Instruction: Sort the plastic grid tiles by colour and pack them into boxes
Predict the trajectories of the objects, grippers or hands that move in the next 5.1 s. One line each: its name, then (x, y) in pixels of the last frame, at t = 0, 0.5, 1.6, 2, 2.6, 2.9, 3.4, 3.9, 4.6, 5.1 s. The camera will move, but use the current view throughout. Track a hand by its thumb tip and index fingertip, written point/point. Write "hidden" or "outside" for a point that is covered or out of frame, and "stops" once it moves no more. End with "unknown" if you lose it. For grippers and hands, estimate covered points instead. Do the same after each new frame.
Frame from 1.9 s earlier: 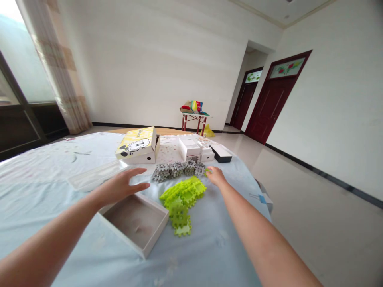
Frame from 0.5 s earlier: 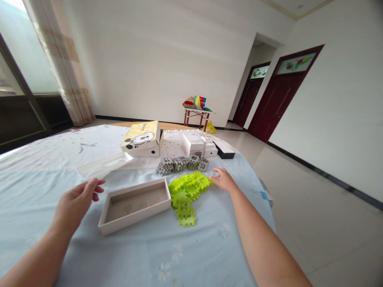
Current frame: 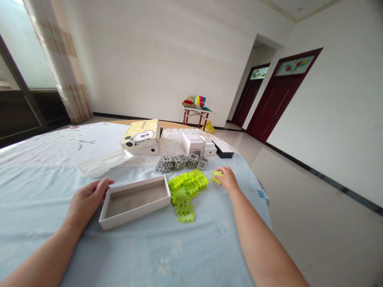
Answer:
stack of green grid tiles: (199, 179) (199, 179) (200, 180) (200, 180) (204, 179) (203, 170) (127, 205) (117, 213) stops
right hand: (215, 176)/(216, 171) (214, 189)/(212, 178) (207, 188)/(195, 169) (206, 187)/(194, 173) (205, 190)/(199, 174) (200, 179)/(198, 163) (118, 220)/(122, 196) (122, 211)/(118, 204) (188, 176)/(185, 171) (183, 184)/(171, 180)

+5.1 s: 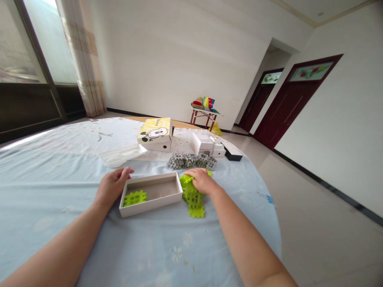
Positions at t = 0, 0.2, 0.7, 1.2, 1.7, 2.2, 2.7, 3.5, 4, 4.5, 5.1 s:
stack of green grid tiles: (189, 178) (190, 171) (222, 180) (221, 182) (221, 181) (222, 181) (222, 181) (166, 182) (132, 196) stops
right hand: (194, 181)/(182, 176) (197, 174)/(188, 167) (222, 186)/(220, 178) (220, 187)/(217, 174) (217, 186)/(219, 174) (220, 185)/(221, 174) (220, 187)/(222, 173) (169, 195)/(159, 170) (139, 196)/(135, 180) (179, 177)/(174, 170) (195, 206)/(190, 187)

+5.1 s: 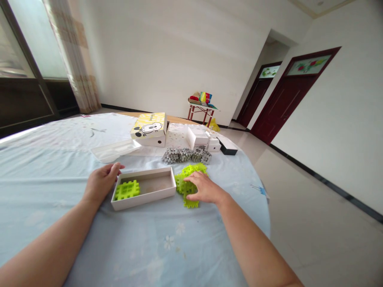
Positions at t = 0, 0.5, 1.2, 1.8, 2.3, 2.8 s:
stack of green grid tiles: (188, 188) (188, 189) (184, 183) (182, 183) (156, 172) (144, 183)
left hand: (121, 166)/(124, 169) (122, 165)/(124, 168) (122, 173)/(122, 173) (120, 172)/(121, 173) (122, 169)/(123, 177) (123, 170)/(118, 182)
right hand: (188, 199)/(183, 181) (190, 203)/(185, 183) (185, 192)/(178, 175) (185, 194)/(177, 175) (157, 184)/(150, 161) (146, 192)/(138, 178)

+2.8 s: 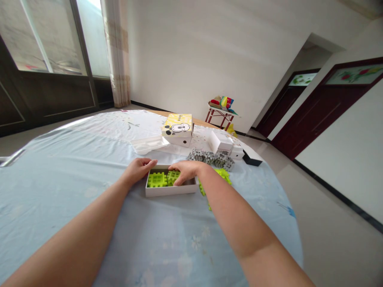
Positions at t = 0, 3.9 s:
stack of green grid tiles: (223, 175) (205, 174)
right hand: (176, 187)/(168, 171) (206, 178)/(200, 163)

